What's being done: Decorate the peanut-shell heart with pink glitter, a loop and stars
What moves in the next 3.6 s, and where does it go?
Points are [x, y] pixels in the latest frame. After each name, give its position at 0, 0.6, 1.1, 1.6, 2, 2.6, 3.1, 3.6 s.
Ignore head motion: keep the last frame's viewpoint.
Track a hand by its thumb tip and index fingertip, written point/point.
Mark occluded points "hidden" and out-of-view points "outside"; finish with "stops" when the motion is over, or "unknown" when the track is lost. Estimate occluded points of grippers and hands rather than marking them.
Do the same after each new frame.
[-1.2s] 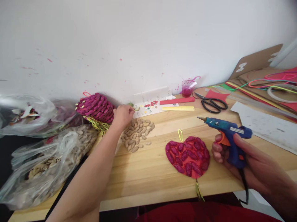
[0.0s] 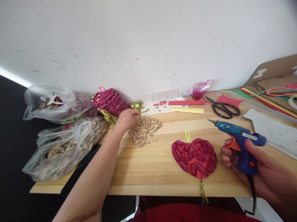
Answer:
left hand: [134, 114]/[139, 114] [135, 118]/[141, 116] [144, 120]/[151, 119] [157, 127]/[162, 125] [162, 134]/[165, 134] [129, 123]/[133, 123] [132, 122]/[133, 125] [137, 122]/[139, 122]

